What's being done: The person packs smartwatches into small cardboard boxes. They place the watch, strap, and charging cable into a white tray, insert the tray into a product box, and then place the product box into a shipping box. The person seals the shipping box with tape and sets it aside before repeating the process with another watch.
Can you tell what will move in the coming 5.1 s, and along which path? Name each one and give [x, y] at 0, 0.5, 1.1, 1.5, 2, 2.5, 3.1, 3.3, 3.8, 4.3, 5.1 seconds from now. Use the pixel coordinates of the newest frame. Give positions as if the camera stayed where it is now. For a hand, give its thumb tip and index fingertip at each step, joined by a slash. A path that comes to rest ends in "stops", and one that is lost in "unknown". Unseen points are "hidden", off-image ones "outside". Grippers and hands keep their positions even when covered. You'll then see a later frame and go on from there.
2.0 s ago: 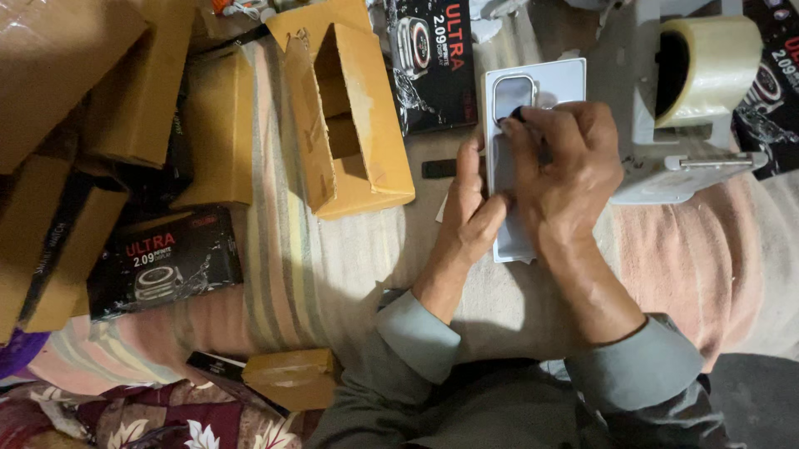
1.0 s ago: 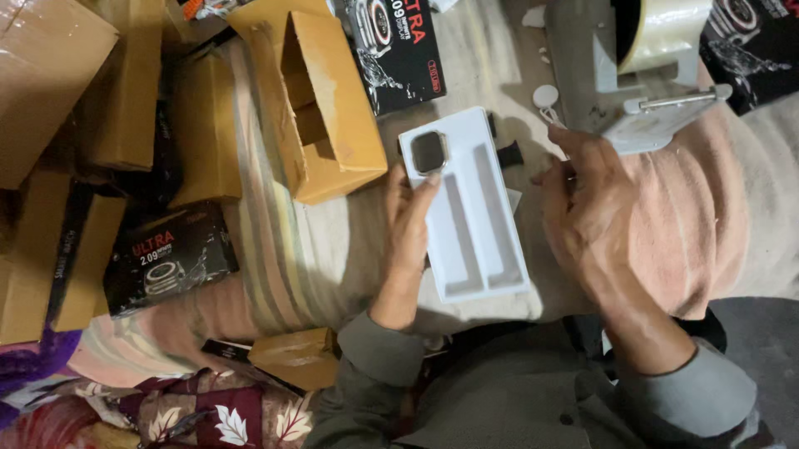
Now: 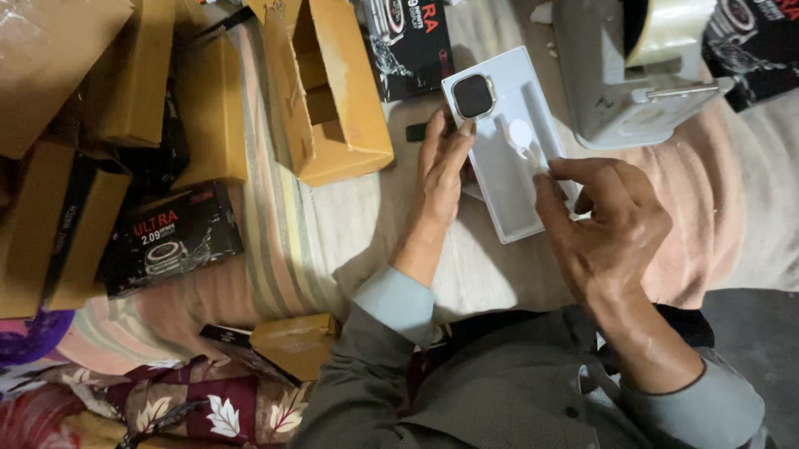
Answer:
white watch tray: [512, 143] [505, 132] [453, 111] [464, 129] [476, 120] [472, 122] [482, 137] [477, 132] [466, 115] [461, 112] [457, 115]
smartwatch body: [472, 96] [467, 94] [391, 46] [410, 73] [459, 57] [453, 63] [466, 75] [455, 73] [434, 62] [427, 61] [429, 66]
white charging cable: [527, 147] [488, 146] [421, 139] [433, 165] [445, 143] [457, 164] [454, 171] [452, 168] [446, 156] stops
black ribbed strap: [417, 132] [417, 132] hidden hidden hidden hidden [499, 136] [494, 152] [489, 141] [487, 138] [494, 178]
black strap with buckle: [531, 123] [531, 123] [531, 123] [531, 123] [531, 123] [531, 123] [531, 123] [531, 123] [534, 105] [536, 86] [479, 120]
left hand: [466, 134]/[460, 103] [455, 127]/[456, 99] [377, 88]/[396, 74] [395, 103]/[411, 81] [436, 75]/[448, 56] [436, 79]/[443, 61] [447, 86]/[457, 78] [436, 83]/[447, 76] [417, 76]/[432, 79] [410, 79]/[419, 72] [414, 81]/[422, 73]
right hand: [545, 179]/[560, 165] [495, 168]/[513, 157] [494, 185]/[525, 121] [482, 158]/[484, 122] [586, 120]/[589, 93] [554, 79]/[558, 72] [492, 79]/[490, 73] [485, 98]/[479, 75] [556, 111]/[533, 108] [559, 106]/[571, 96] [496, 134]/[510, 137]

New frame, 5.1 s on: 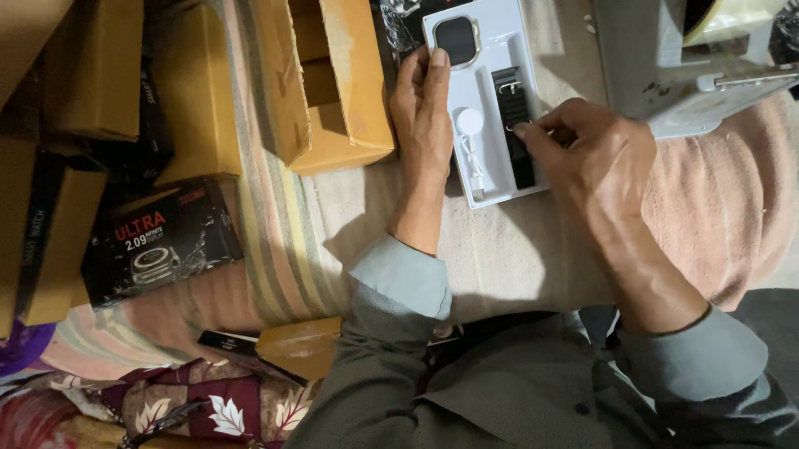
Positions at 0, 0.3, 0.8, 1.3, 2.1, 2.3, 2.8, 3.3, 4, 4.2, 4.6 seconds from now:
white watch tray: [487, 100] [486, 100] [490, 103] [492, 103] [485, 105] [481, 99] [494, 96] [530, 113] [534, 123] [535, 125] [536, 141]
smartwatch body: [456, 41] [452, 39] [457, 39] [461, 40] [454, 43] [450, 37] [453, 43] [503, 52] [514, 55] [519, 56] [534, 65]
white charging cable: [472, 148] [467, 148] [469, 151] [469, 151] [465, 154] [461, 147] [481, 145] [510, 163] [495, 169] [492, 170] [480, 181]
black ribbed strap: [523, 171] [521, 171] [524, 173] [523, 176] [517, 177] [515, 171] [538, 165] [545, 182] [556, 207] [551, 210] [531, 221]
black strap with buckle: [512, 106] [511, 111] [513, 113] [514, 115] [507, 118] [504, 111] [528, 135] [540, 133] [559, 130] [558, 125] [551, 149]
white QR code leaflet: [590, 172] [590, 172] [584, 181] [581, 183] [576, 185] [584, 174] [617, 96] [547, 149] [527, 157] [527, 160] [514, 171]
black ULTRA watch box lid: [402, 22] [402, 22] [402, 22] [402, 22] [402, 22] [402, 22] [402, 22] [402, 22] [402, 22] [402, 22] [433, 13]
left hand: [439, 60]/[446, 49] [431, 59]/[437, 49] [436, 55]/[444, 50] [438, 59]/[445, 56] [436, 57]/[446, 62] [428, 57]/[439, 54] [438, 60]/[447, 53] [486, 70]/[495, 56] [491, 68]/[507, 54] [494, 68]/[508, 55] [487, 55]/[512, 72]
right hand: [535, 124]/[549, 128] [594, 132]/[605, 138] [602, 188]/[623, 175] [658, 157]/[670, 174] [589, 142]/[549, 97] [590, 131]/[536, 99] [681, 87]/[693, 82] [569, 171]/[582, 162] [584, 140]/[606, 135] [565, 137]/[599, 131] [574, 155]/[566, 159]

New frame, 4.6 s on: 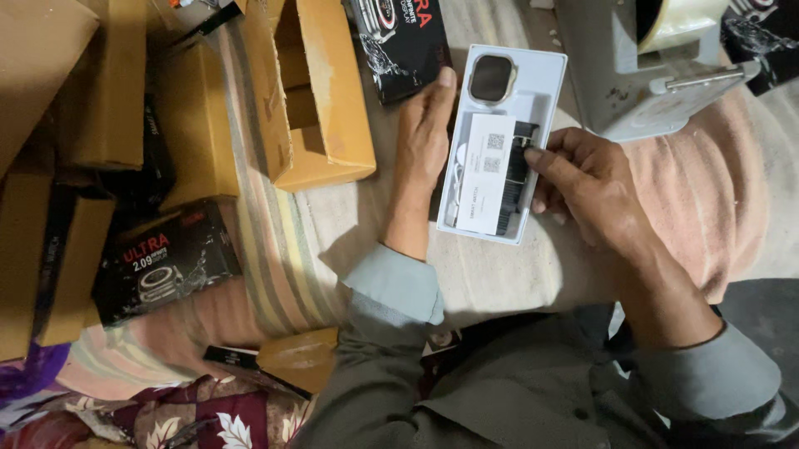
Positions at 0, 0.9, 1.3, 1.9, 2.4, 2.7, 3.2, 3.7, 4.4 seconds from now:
white watch tray: [502, 145] [528, 123] [640, 124] [635, 151] hidden hidden hidden hidden hidden
smartwatch body: [491, 79] [567, 54] [739, 51] hidden hidden hidden hidden hidden hidden
white charging cable: [456, 185] [454, 143] [556, 135] hidden hidden hidden hidden hidden hidden
black ribbed strap: [506, 218] [485, 199] hidden hidden hidden hidden hidden hidden hidden
white QR code leaflet: [486, 173] [491, 142] [581, 162] [588, 163] hidden hidden hidden hidden hidden
black ULTRA watch box lid: [399, 42] [429, 37] outside outside outside [678, 226] [587, 170] outside outside
open brown shipping box: [307, 92] [307, 92] [307, 92] [307, 92] [307, 92] [307, 92] [307, 92] [299, 93] [352, 75]
left hand: [449, 73]/[476, 86] [400, 88]/outside [488, 164]/[560, 59] [545, 184]/[614, 68] [478, 201]/[578, 108] [476, 215]/[525, 119] [467, 164]/[453, 110] [344, 134]/[278, 100] [353, 150]/[326, 129]
right hand: [535, 154]/[532, 159] [545, 162]/[538, 140] [635, 186]/[642, 152] [630, 166]/[630, 152] [632, 153]/[579, 141] [556, 153]/[521, 155] [511, 153]/[501, 176] [515, 179]/[507, 181] [530, 192]/[520, 177]

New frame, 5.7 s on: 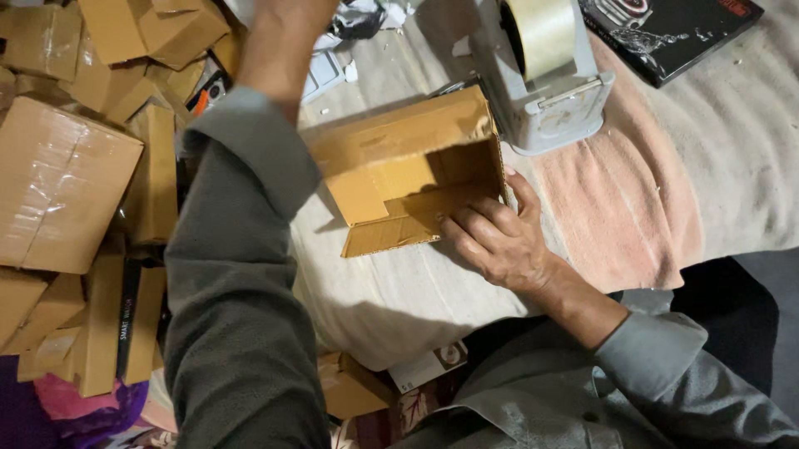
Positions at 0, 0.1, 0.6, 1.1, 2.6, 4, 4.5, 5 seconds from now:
open brown shipping box: [409, 172] [409, 173] [405, 178] [408, 178] [459, 208] [462, 237] [455, 180] [432, 139]
right hand: [458, 239]/[445, 222] [457, 235]/[443, 219] [460, 234]/[450, 219] [468, 236]/[456, 221] [462, 265]/[449, 246] [483, 263]/[468, 246] [492, 248]/[474, 227] [464, 187]/[502, 136]

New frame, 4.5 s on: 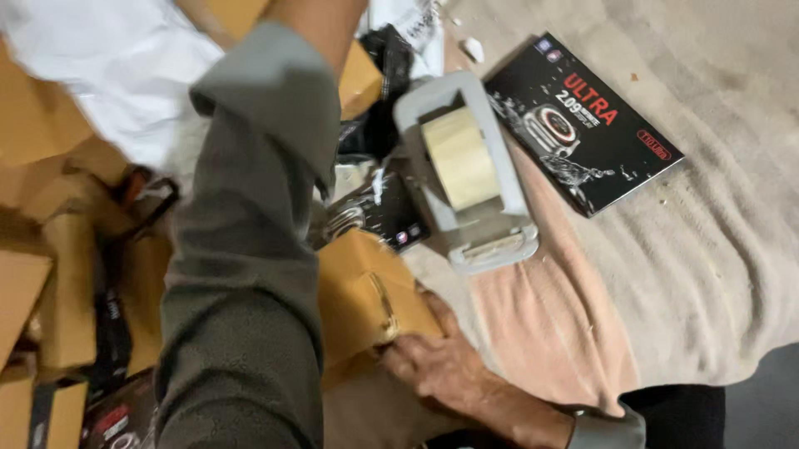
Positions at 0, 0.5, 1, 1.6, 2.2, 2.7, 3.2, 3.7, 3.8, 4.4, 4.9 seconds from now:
open brown shipping box: [368, 299] [283, 363] outside outside outside outside outside [307, 434] [293, 422] [222, 359] [242, 434]
right hand: [405, 370]/[388, 348] [354, 346]/[389, 299] [241, 428]/[286, 380] [279, 422]/[299, 405] outside outside outside [255, 442]/[259, 371] [288, 401]/[288, 334] [309, 403]/[357, 387] [331, 337]/[367, 324]

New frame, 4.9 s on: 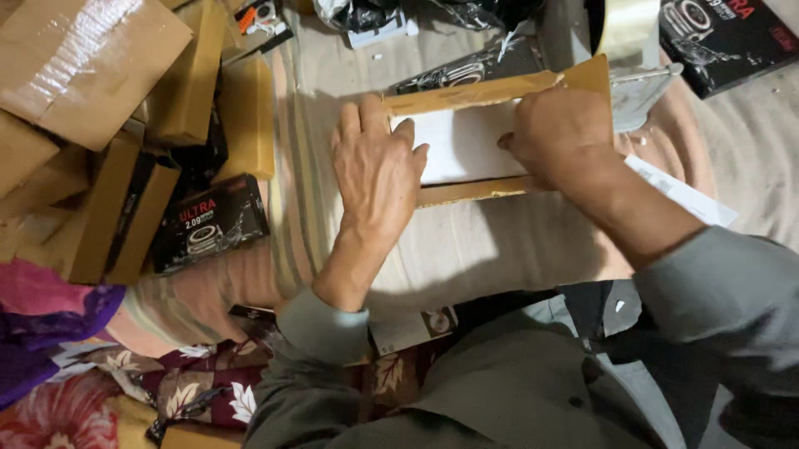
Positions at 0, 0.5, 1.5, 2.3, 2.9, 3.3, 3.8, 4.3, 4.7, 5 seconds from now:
black ULTRA watch box lid: [468, 70] [468, 70] [485, 81] [523, 152] [475, 92] [489, 112] [493, 105] [437, 110] [429, 101] [428, 96]
open brown shipping box: [481, 137] [493, 126] [510, 173] [506, 172] [473, 104] [483, 109] [468, 108] [444, 111] stops
white foam sheet: [459, 142] [495, 124] [508, 207] [508, 207] hidden hidden hidden hidden hidden hidden
left hand: [423, 149]/[402, 117] [462, 172]/[475, 123] [450, 109]/[472, 28] [477, 208]/[497, 104] [426, 101]/[443, 74] [438, 116]/[488, 100] [472, 127]/[472, 107] [363, 109]/[349, 74] [406, 132]/[355, 71] [406, 128]/[361, 91]
right hand: [502, 139]/[535, 136] [484, 168]/[519, 128] [522, 230]/[510, 193] [561, 222]/[565, 226] [545, 149]/[562, 91] [558, 131]/[555, 105] [537, 140]/[547, 114] [524, 127]/[532, 116] [516, 82]/[516, 25] [512, 100]/[524, 60]

